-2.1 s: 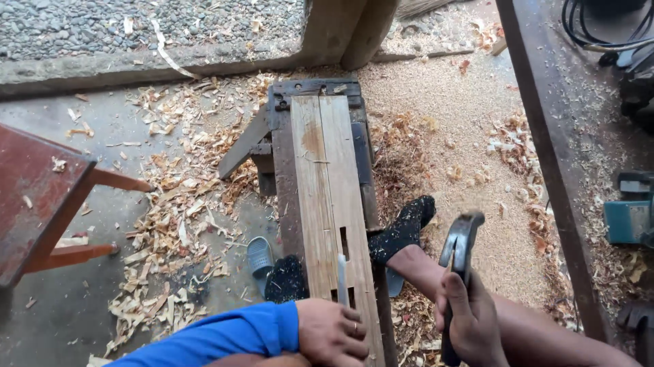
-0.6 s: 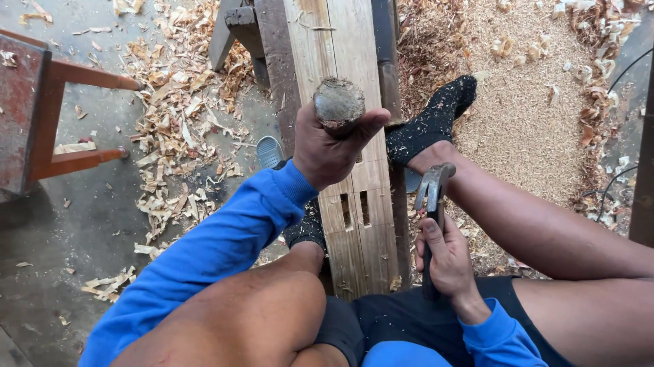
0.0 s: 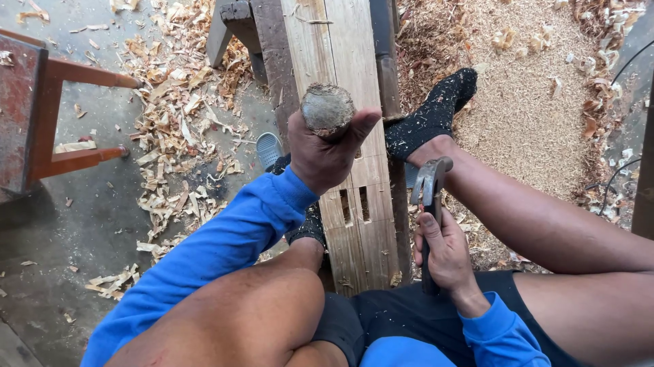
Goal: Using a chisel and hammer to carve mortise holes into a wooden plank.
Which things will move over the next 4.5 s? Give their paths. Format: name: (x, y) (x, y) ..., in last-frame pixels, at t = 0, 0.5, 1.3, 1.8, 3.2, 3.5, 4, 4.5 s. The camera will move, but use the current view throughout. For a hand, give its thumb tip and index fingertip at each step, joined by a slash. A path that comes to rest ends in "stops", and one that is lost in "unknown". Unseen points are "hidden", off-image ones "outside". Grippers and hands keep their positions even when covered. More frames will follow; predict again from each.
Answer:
claw hammer: (430, 207) (428, 206) (454, 165) (376, 178) (424, 207) (419, 206) (411, 204) (498, 216)
narrow chisel with wooden handle: (328, 120) (328, 124) (344, 153) hidden (303, 149) (304, 152) (311, 161) (312, 165)
left hand: (374, 119)/(363, 120) (374, 118)/(359, 122) (388, 158)/(361, 129) (361, 170)/(363, 152) (348, 155)/(339, 155) (348, 155)/(340, 155) (354, 162)/(344, 162) (353, 162)/(346, 163)
right hand: (427, 216)/(415, 218) (424, 216)/(413, 219) (442, 216)/(436, 190) (386, 226)/(410, 196) (418, 231)/(411, 222) (414, 231)/(408, 221) (407, 229)/(403, 226) (484, 266)/(485, 235)

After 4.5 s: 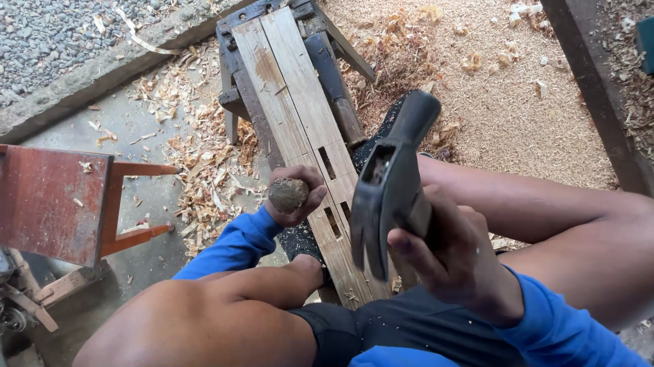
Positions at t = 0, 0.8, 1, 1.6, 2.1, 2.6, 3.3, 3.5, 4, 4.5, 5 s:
claw hammer: (401, 194) (434, 195) (423, 193) (413, 200) (405, 198) (401, 202) (380, 176) (310, 169) (378, 101) (360, 93) (372, 77)
narrow chisel with wooden handle: (291, 197) (212, 112) (252, 126) (262, 120) (264, 126) (267, 155) (282, 181) (250, 168) (141, 123) (241, 129) hidden
left hand: (324, 188)/(318, 190) (242, 132)/(230, 99) (293, 134)/(281, 122) (285, 115)/(280, 111) (290, 124)/(281, 120) (295, 156)/(280, 144) (318, 183)/(296, 163) (309, 167)/(291, 154) (115, 139)/(139, 109) (245, 126)/(247, 133) (281, 163)/(264, 164)
right hand: (395, 232)/(402, 212) (426, 203)/(422, 212) (413, 202)/(412, 211) (405, 206)/(403, 217) (397, 208)/(399, 221) (393, 210)/(397, 224) (373, 201)/(379, 194) (303, 187)/(322, 164) (360, 117)/(378, 119) (349, 113)/(370, 107) (355, 98)/(365, 102)

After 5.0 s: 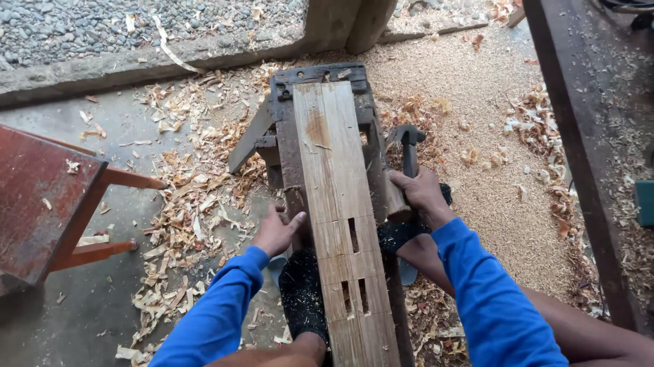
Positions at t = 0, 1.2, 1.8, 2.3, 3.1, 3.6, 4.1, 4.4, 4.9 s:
claw hammer: (410, 161) (460, 298) (441, 305) (444, 304) (439, 304) (439, 305) (435, 303) stops
wide chisel with wooden handle: (392, 183) (356, 204) (371, 224) (375, 232) (375, 235) (374, 233) (375, 241) stops
left hand: (302, 216)/(279, 210) (352, 161)/(339, 179) (374, 172)/(364, 190) (374, 176)/(362, 192) (377, 178)/(371, 190) (379, 180)/(374, 191) (380, 182)/(376, 191) (381, 182)/(375, 192) (384, 185)/(377, 193)
right hand: (390, 175)/(396, 179) (457, 295)/(440, 302) (439, 306)/(426, 313) (441, 304)/(429, 313) (437, 305)/(426, 313) (436, 305)/(425, 313) (432, 306)/(422, 313) stops

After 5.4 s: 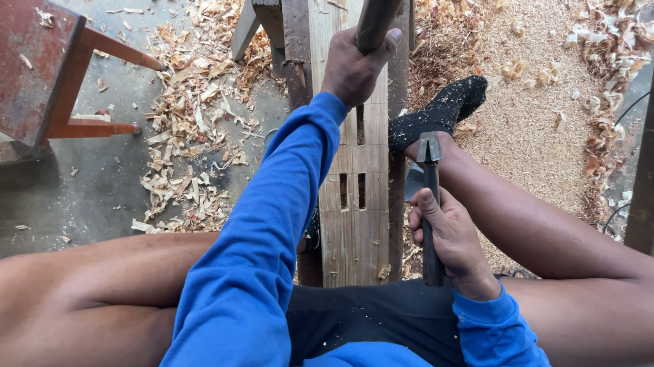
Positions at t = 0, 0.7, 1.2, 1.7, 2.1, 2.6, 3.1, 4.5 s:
claw hammer: (430, 192) (430, 191) (430, 191) (516, 108) (466, 77) (450, 95) (453, 83) (483, 196)
wide chisel with wooden handle: (370, 36) (372, 35) (372, 37) (365, 44) (381, 70) (373, 97) (377, 60) (428, 52)
left hand: (398, 36)/(391, 51) (398, 33)/(390, 52) (399, 36)/(392, 52) (385, 43)/(383, 55) (391, 83)/(386, 86) (419, 112)/(397, 64) (413, 67)/(408, 47) (463, 59)/(449, 10)
right hand: (425, 193)/(413, 203) (425, 192)/(412, 202) (425, 192)/(412, 202) (492, 139)/(483, 140) (433, 115)/(463, 103) (415, 140)/(452, 118) (415, 121)/(456, 111) (472, 201)/(462, 201)

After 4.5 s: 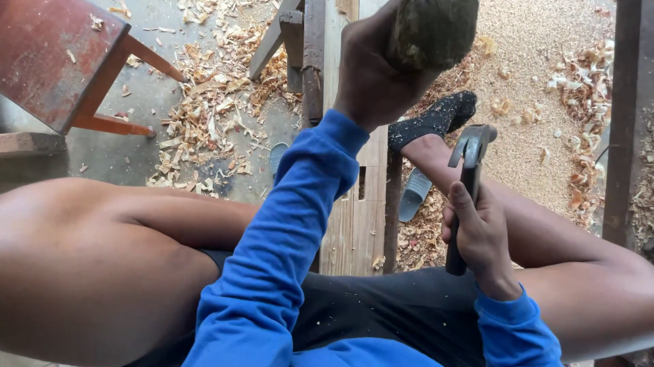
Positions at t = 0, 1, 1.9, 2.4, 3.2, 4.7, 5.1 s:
claw hammer: (467, 183) (454, 183) (450, 183) (449, 181) (524, 79) (409, 196) (409, 209)
wide chisel with wooden handle: (419, 46) (384, 60) (388, 60) (386, 61) (369, 74) outside (328, 55)
left hand: (445, 52)/(434, 14) (407, 69)/(407, 51) (413, 68)/(410, 52) (409, 70)/(408, 53) (397, 77)/(390, 62) outside (359, 16)/(349, 26)
right hand: (458, 185)/(449, 191) (444, 185)/(437, 198) (441, 184)/(435, 196) (438, 183)/(435, 197) (504, 115)/(492, 119) (405, 201)/(393, 209) (412, 204)/(398, 215)

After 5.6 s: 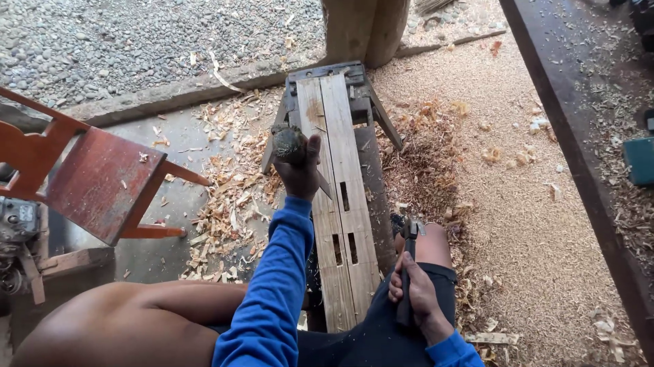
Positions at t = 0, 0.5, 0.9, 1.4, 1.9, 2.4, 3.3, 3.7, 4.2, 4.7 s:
claw hammer: (408, 260) (405, 253) (405, 255) (404, 256) (403, 255) (452, 166) (347, 180) (411, 254) (409, 267) (408, 266)
wide chisel with wooden handle: (301, 161) (308, 190) (304, 186) (294, 187) (308, 187) (320, 177) (320, 178) (296, 136) (306, 163) (306, 164)
left hand: (316, 138)/(310, 148) (331, 170)/(324, 182) (323, 169)/(317, 178) (306, 171)/(298, 174) (330, 171)/(323, 182) (342, 164)/(336, 165) (347, 168)/(336, 155) (325, 131)/(309, 154) (331, 155)/(321, 158) (331, 156)/(322, 159)
right hand: (410, 255)/(398, 269) (407, 249)/(395, 264) (407, 251)/(395, 265) (405, 250)/(393, 266) (404, 249)/(393, 265) (445, 195)/(428, 187) (351, 209)/(372, 202) (404, 257)/(401, 269) (405, 267)/(401, 282) (404, 266)/(399, 281)

